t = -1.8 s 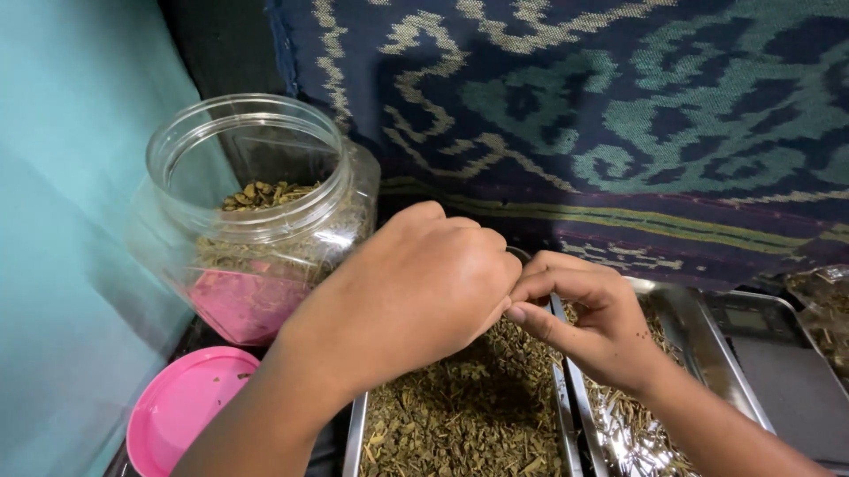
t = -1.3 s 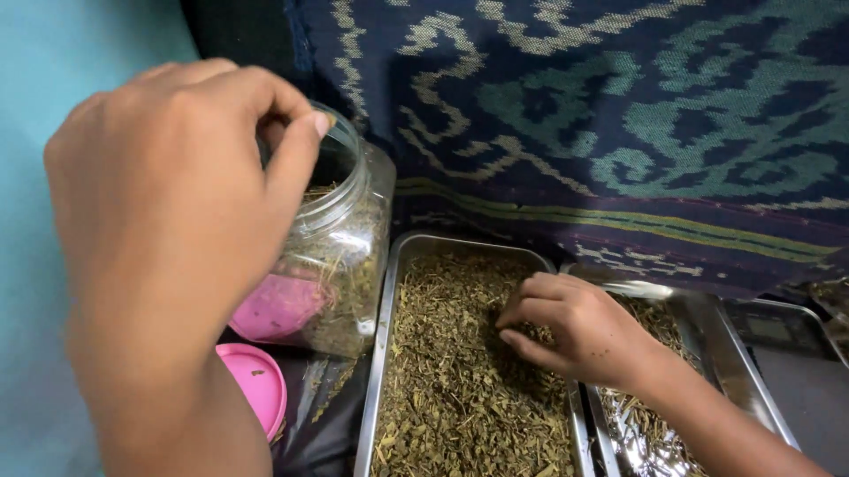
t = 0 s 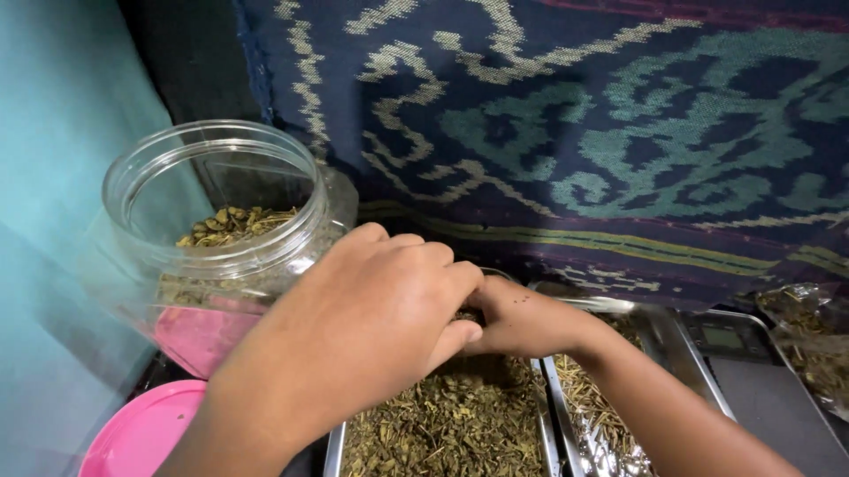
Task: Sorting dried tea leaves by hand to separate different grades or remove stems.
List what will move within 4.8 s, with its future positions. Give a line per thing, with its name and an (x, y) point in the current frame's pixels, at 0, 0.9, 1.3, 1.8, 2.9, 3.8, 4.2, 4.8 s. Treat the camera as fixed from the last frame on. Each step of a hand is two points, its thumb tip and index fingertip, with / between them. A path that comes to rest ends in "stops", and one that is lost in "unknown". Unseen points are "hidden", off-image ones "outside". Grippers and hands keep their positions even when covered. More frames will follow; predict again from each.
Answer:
left hand: (469, 329)/(442, 308) (460, 346)/(442, 321) (465, 348)/(443, 327) (457, 339)/(433, 326) (430, 315)/(419, 323) (476, 305)/(458, 311) (463, 316)/(452, 316) (478, 311)/(467, 307)
right hand: (462, 348)/(442, 313) (461, 430)/(436, 349) (466, 400)/(445, 362) (481, 373)/(461, 346) (439, 376)/(425, 360) (495, 310)/(483, 313) (486, 344)/(472, 324) (419, 393)/(411, 363)

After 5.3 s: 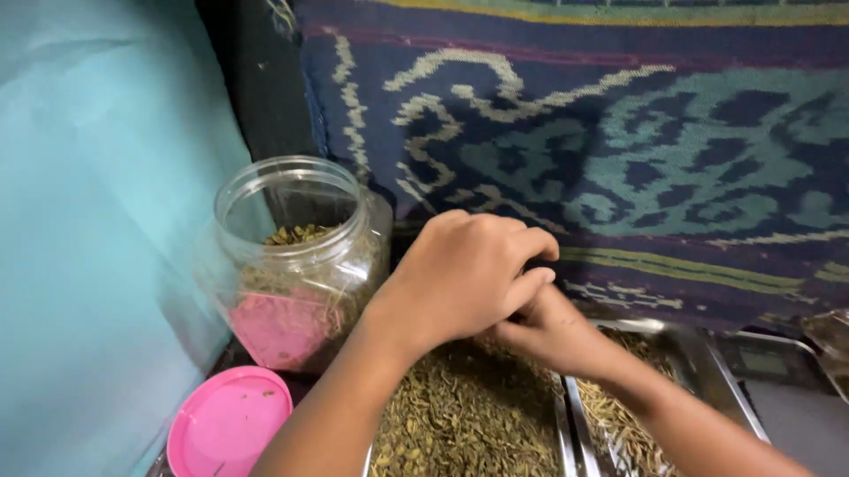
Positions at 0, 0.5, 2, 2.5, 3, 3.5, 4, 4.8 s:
left hand: (539, 273)/(540, 254) (511, 261)/(487, 299) (463, 320)/(462, 322) (482, 309)/(461, 315) (447, 297)/(436, 300) (406, 312)/(407, 314) (440, 296)/(438, 312) (482, 311)/(465, 338)
right hand: (492, 332)/(481, 317) (530, 287)/(522, 276) (516, 392)/(506, 390) (531, 378)/(539, 380) (515, 373)/(502, 351) (512, 366)/(502, 350) (513, 370)/(507, 351) (520, 313)/(517, 319)

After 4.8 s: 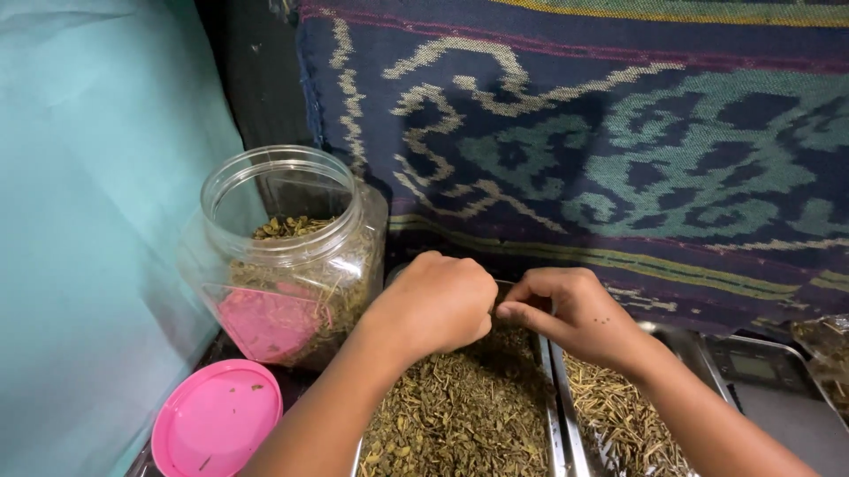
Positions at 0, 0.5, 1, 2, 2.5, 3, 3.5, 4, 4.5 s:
small yellowish dried tea leaf: hidden hidden hidden hidden hidden (512, 332) (388, 184) hidden hidden
left hand: (472, 304)/(454, 332) (471, 250)/(464, 255) (396, 162)/(399, 132) (489, 348)/(488, 353) (476, 332)/(479, 342) (485, 323)/(478, 335) (368, 185)/(363, 192) (416, 186)/(397, 164) (480, 290)/(457, 276)
right hand: (511, 307)/(508, 313) (550, 338)/(551, 337) (604, 343)/(594, 334) (522, 359)/(520, 354) (536, 351)/(528, 350) (514, 342)/(514, 339) (501, 336)/(496, 316) (433, 344)/(434, 322) (475, 354)/(470, 348)

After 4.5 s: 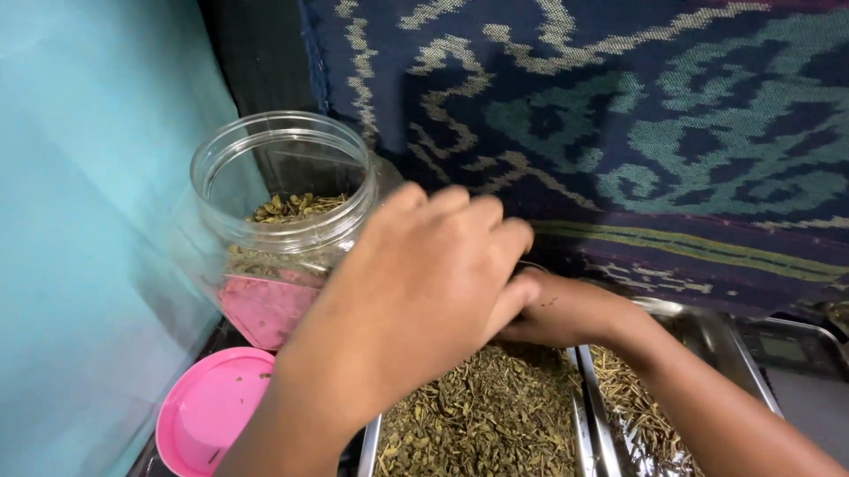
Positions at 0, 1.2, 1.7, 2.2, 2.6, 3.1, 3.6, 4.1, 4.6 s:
left hand: (534, 277)/(503, 260) (493, 308)/(463, 295) (503, 311)/(479, 290) (496, 307)/(475, 293) (493, 309)/(473, 293) (509, 316)/(485, 297) (510, 317)/(488, 304) (489, 280)/(495, 300) (479, 276)/(492, 308)
right hand: (503, 338)/(496, 331) (561, 356)/(562, 357) (554, 346)/(547, 335) (480, 339)/(472, 325) (482, 329)/(487, 320) (495, 329)/(517, 326) (595, 338)/(594, 325) (505, 322)/(497, 306) (493, 327)/(484, 327)

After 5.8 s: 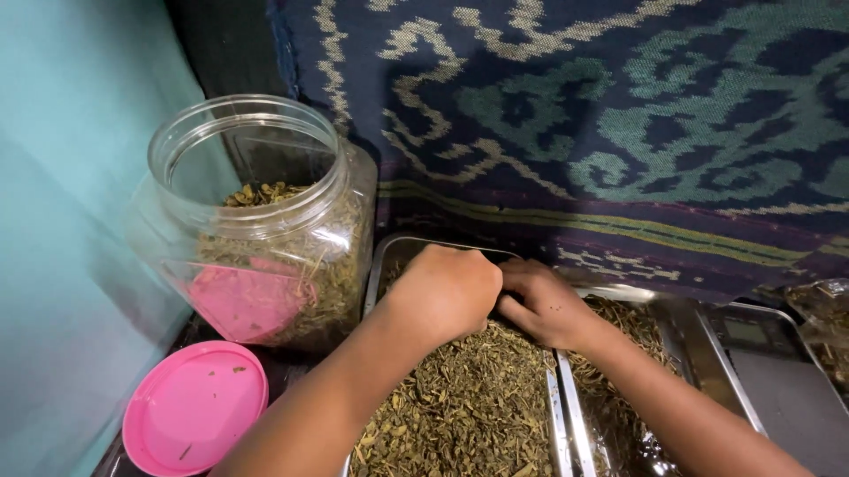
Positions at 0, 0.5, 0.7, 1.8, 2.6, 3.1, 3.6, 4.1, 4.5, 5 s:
left hand: (474, 316)/(464, 300) (476, 294)/(473, 308) (475, 295)/(473, 309) (376, 109)/(372, 123) (486, 270)/(473, 262) (459, 277)/(448, 278) (457, 295)/(447, 306) (454, 274)/(448, 281) (452, 280)/(446, 288) (459, 294)/(442, 291)
right hand: (501, 293)/(482, 297) (492, 297)/(486, 303) (491, 298)/(488, 302) (500, 301)/(484, 297) (404, 321)/(407, 302) (461, 306)/(456, 305) (522, 316)/(508, 317) (497, 376)/(502, 367) (531, 367)/(540, 364) (590, 339)/(618, 356)

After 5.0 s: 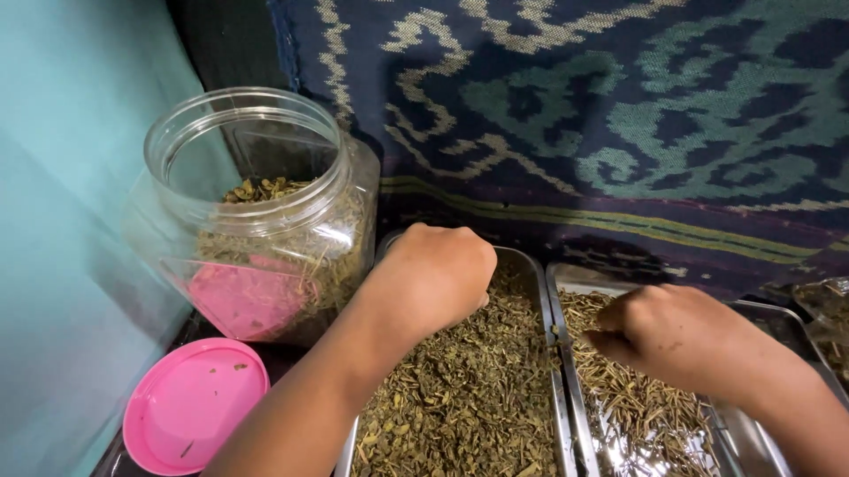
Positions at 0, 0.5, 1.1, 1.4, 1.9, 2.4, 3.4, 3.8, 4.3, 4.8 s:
left hand: (468, 292)/(451, 288) (476, 297)/(455, 285) (482, 298)/(455, 285) (482, 298)/(457, 282) (478, 290)/(458, 281) (460, 273)/(450, 279) (462, 269)/(467, 292) (457, 265)/(462, 283) (442, 274)/(441, 281) (451, 265)/(443, 290)
right hand: (598, 339)/(627, 356) (541, 392)/(536, 373) (612, 362)/(609, 289) (542, 408)/(542, 307) (494, 329)/(498, 265) (509, 377)/(516, 287) (502, 322)/(493, 308) (525, 313)/(519, 311) (557, 318)/(531, 292) (506, 317)/(495, 301)

